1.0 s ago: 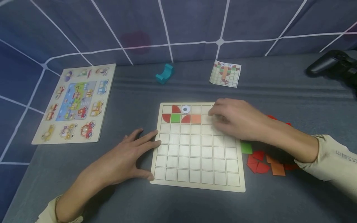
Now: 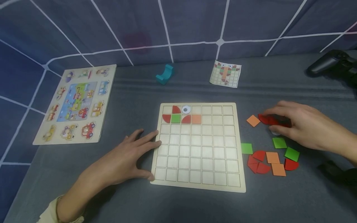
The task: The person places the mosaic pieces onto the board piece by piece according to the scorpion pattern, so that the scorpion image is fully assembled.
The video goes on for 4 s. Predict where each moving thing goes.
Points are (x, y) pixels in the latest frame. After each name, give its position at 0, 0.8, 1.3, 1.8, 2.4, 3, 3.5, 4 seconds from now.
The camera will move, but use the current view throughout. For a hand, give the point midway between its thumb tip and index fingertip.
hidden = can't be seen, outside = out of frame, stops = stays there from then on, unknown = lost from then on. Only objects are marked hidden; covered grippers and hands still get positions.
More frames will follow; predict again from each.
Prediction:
red quarter-circle tile: (264, 119) (263, 125) (263, 128) (262, 127) (218, 124) (208, 118) stops
right hand: (267, 124) (263, 130) (261, 130) (260, 129) (216, 127) (206, 121) stops

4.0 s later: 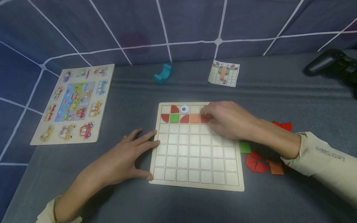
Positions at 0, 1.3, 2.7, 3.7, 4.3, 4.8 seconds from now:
white round eye tile: (275, 133) (275, 133) (271, 132) (211, 106) (205, 108) (205, 109)
right hand: (205, 119) (270, 131) (266, 132) (208, 105) (201, 107) (203, 108)

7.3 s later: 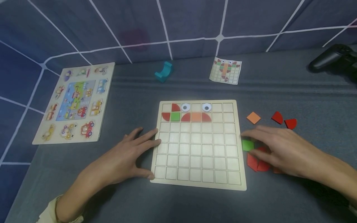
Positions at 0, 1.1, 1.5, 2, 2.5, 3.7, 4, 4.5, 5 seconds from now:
green square tile: (248, 145) (220, 117) stops
red quarter-circle tile: (260, 152) (260, 152) (260, 152) (260, 152) (260, 152) (261, 153) (261, 151) (245, 131) (222, 109)
right hand: (246, 147) (220, 115) (216, 115) (217, 117) (227, 123) (261, 160) (260, 157) (246, 134) (223, 111)

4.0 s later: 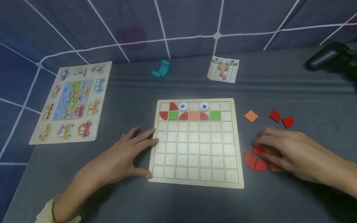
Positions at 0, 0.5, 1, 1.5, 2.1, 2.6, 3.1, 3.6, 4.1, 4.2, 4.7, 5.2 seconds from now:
red quarter-circle tile: (259, 150) (243, 130) (219, 107) (215, 106) stops
right hand: (257, 155) (243, 133) (220, 110) (215, 108) (214, 108) (215, 107) (218, 111) (248, 133) (258, 161) (257, 167) (253, 169) (256, 164)

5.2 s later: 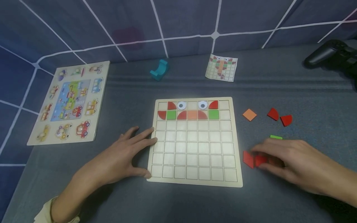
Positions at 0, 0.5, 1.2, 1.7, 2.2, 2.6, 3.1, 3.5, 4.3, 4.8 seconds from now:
red quarter-circle tile: (260, 161) (243, 133) (225, 113) stops
right hand: (254, 163) (239, 138) (222, 116) (223, 115) (225, 115) (224, 114) (232, 118) (256, 132) (277, 147) (275, 146)

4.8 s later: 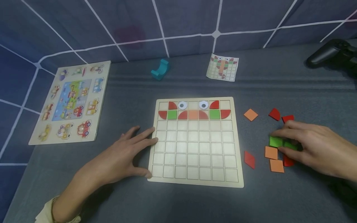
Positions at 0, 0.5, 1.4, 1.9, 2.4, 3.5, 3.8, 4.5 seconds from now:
green square tile: (276, 142) (255, 132) (186, 124) (182, 124) stops
right hand: (277, 146) (254, 137) (184, 124) (181, 125) (182, 126) (239, 142) (254, 149) (262, 156)

